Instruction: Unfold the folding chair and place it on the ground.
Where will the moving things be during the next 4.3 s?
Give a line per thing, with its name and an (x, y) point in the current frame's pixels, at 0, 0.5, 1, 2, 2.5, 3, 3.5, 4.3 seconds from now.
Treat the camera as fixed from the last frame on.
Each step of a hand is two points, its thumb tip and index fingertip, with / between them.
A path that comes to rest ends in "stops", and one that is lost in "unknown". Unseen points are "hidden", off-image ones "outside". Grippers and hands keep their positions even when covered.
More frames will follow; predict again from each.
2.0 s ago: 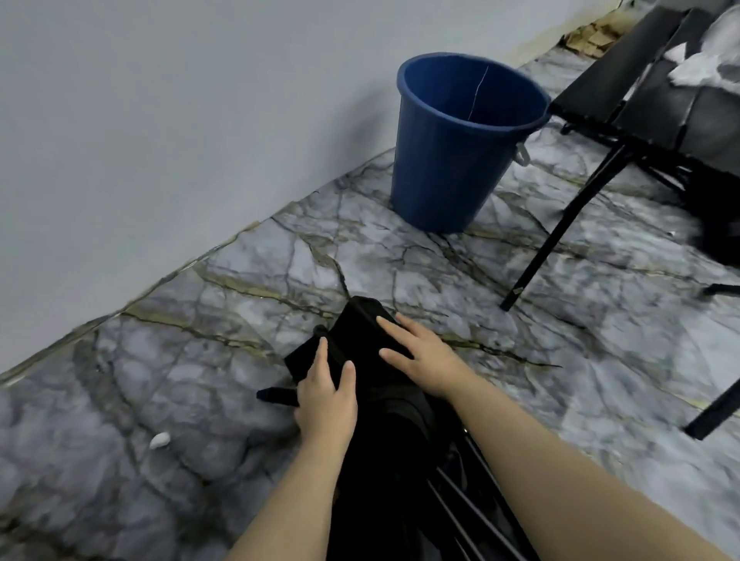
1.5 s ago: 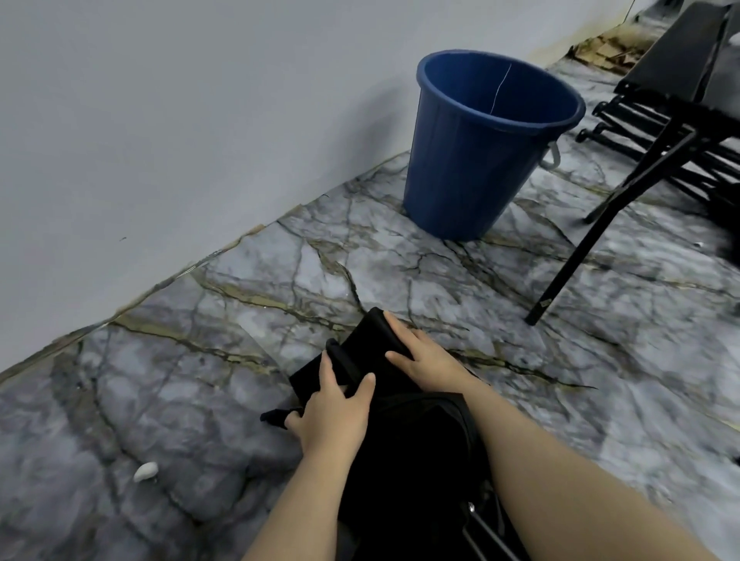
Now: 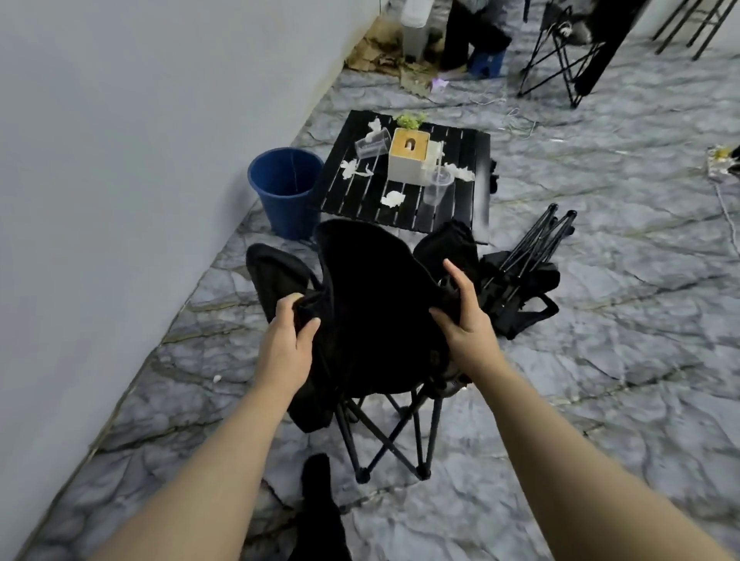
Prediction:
black folding camping chair: (372, 347) (399, 434) (344, 470) (350, 449) (352, 443) (334, 473) stops
left hand: (315, 316)/(303, 294) (271, 429)/(270, 401) (142, 529)/(148, 508) (122, 560)/(135, 532) outside outside/(368, 557) outside/(730, 545) outside
right hand: (428, 310)/(443, 257) (539, 499)/(554, 482) outside outside outside outside outside outside

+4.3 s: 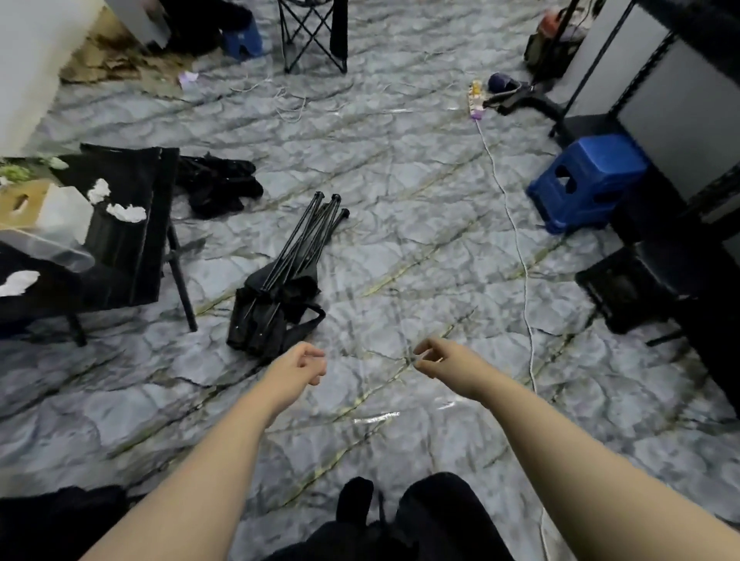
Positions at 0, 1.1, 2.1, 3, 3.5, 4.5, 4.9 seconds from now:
black folding camping chair: (286, 281) (286, 281) (275, 315) (279, 311) (288, 258) (338, 136) (362, 161)
left hand: (324, 359)/(325, 358) (299, 295)/(299, 290) (269, 338)/(267, 355) (258, 330)/(257, 345) (275, 252)/(265, 259) (367, 163)/(363, 162) (414, 181)/(411, 171)
right hand: (412, 362)/(414, 357) (302, 233)/(287, 238) (253, 330)/(239, 338) (247, 332)/(231, 338) (248, 249)/(236, 256) (337, 48)/(341, 29) (381, 78)/(383, 67)

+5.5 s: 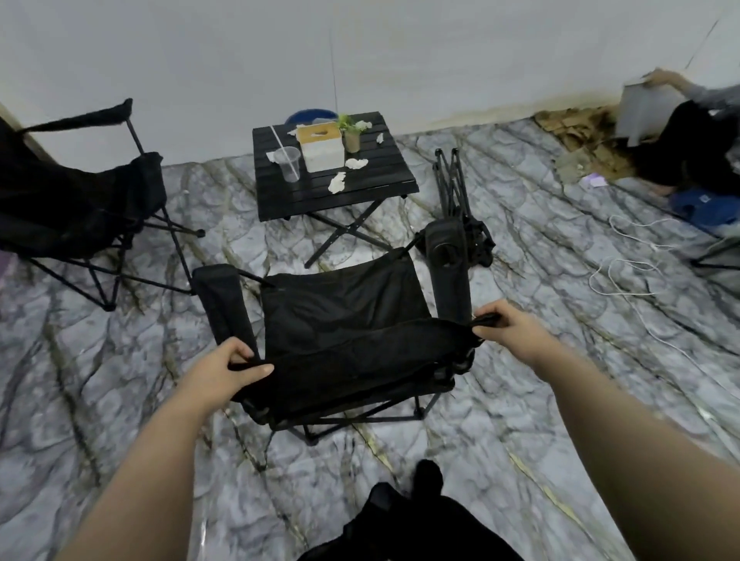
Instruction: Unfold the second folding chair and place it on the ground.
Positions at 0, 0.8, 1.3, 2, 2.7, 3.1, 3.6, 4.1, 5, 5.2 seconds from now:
black folding camping chair: (347, 347) (361, 317) stops
black folding camping chair: (460, 214) (460, 214) (460, 214) (460, 214) (460, 214) (460, 214) (460, 214) (458, 244) (473, 217) (490, 183)
left hand: (271, 364)/(253, 362) (577, 232)/(575, 237) (602, 183)/(602, 186) (587, 97)/(576, 102) (504, 95)/(499, 103) (517, 113)/(518, 114) (525, 166)/(523, 163) (480, 240)/(481, 252) (495, 213)/(500, 217) (512, 174)/(520, 174)
right hand: (474, 329)/(476, 318) (699, 266)/(691, 269) (680, 201)/(678, 205) (624, 92)/(615, 96) (509, 75)/(500, 81) (486, 98)/(481, 104) (483, 166)/(481, 171) (460, 242)/(456, 251) (472, 217)/(466, 225) (491, 177)/(490, 178)

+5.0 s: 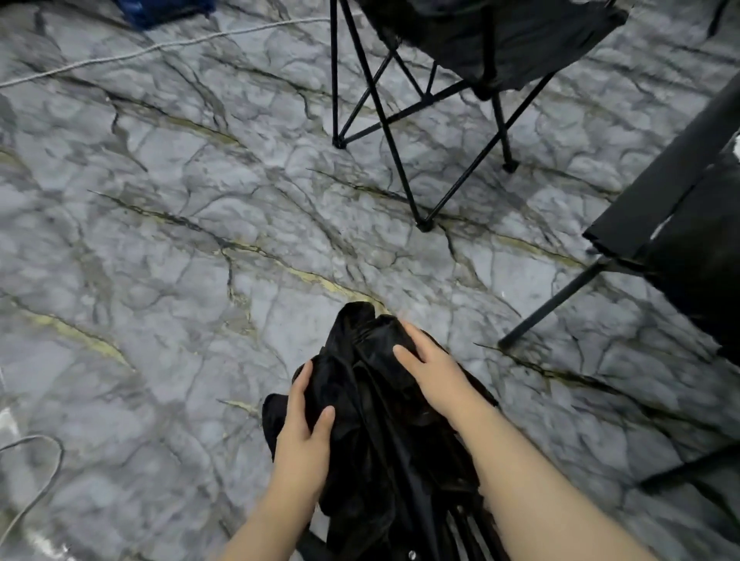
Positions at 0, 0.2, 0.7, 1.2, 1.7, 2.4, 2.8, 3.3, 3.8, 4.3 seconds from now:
black folding camping chair: (387, 451) (391, 486) outside outside outside outside outside outside outside outside
left hand: (330, 404)/(313, 361) (323, 463)/(286, 390) unknown
right hand: (392, 342)/(398, 310) (414, 359)/(415, 282) unknown

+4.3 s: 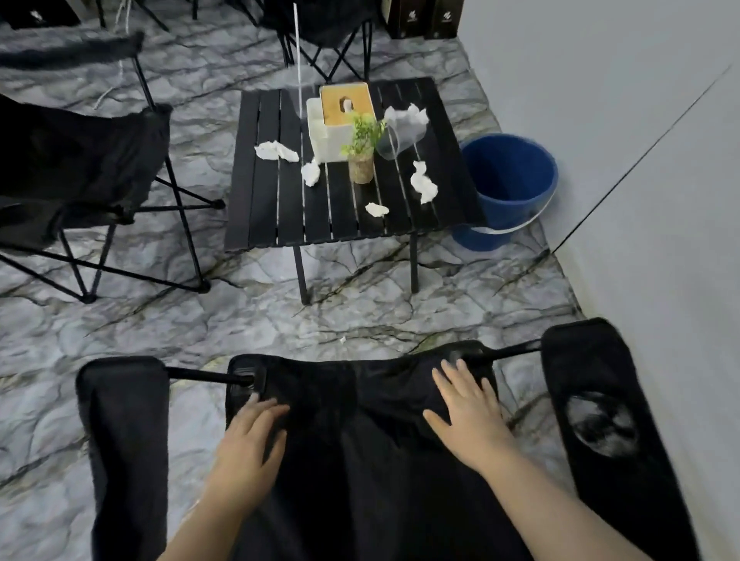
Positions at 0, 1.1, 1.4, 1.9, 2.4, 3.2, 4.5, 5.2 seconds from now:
black folding camping chair: (370, 463) (370, 463) (370, 463) (370, 463) (370, 463) outside (355, 431) (359, 397)
left hand: (282, 429)/(286, 409) (286, 456)/(273, 433) (286, 461)/(277, 429) (285, 531)/(273, 494) (284, 515)/(277, 481) unknown
right hand: (425, 404)/(435, 362) (439, 452)/(452, 423) (444, 454)/(455, 422) (452, 518)/(466, 480) (452, 514)/(463, 474) unknown

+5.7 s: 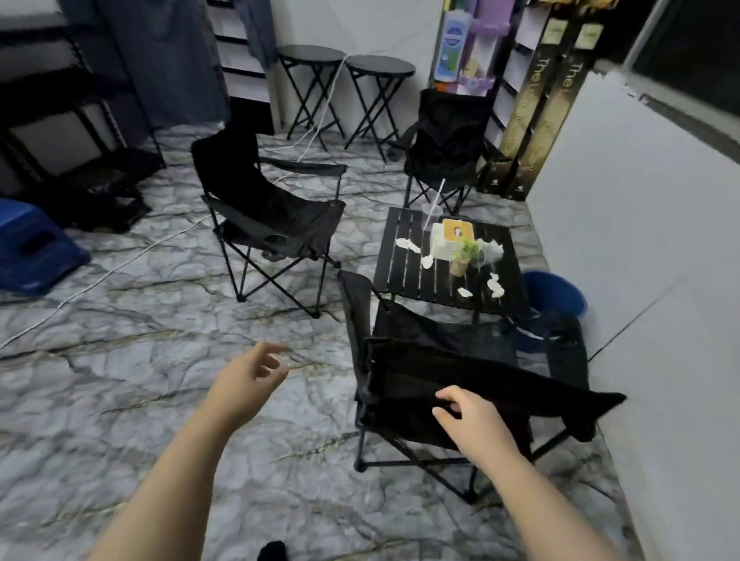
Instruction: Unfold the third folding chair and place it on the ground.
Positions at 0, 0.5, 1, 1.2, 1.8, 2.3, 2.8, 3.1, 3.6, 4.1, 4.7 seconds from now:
left hand: (288, 365)/(288, 350) (123, 308)/(124, 305) (108, 207)/(111, 202) (103, 167)/(97, 142) (172, 112)/(170, 111) (249, 119)/(252, 112) (303, 164)/(304, 166) (317, 194)/(324, 198) (322, 209)/(332, 215) (310, 214)/(321, 218) (292, 211)/(303, 215)
right hand: (434, 406)/(433, 395) (186, 288)/(201, 289) (156, 202)/(164, 202) (153, 158)/(160, 152) (204, 124)/(201, 123) (250, 145)/(261, 153) (278, 190)/(285, 200) (294, 218)/(305, 226) (303, 240)/(311, 253) (294, 245)/(301, 256) (268, 243)/(273, 257)

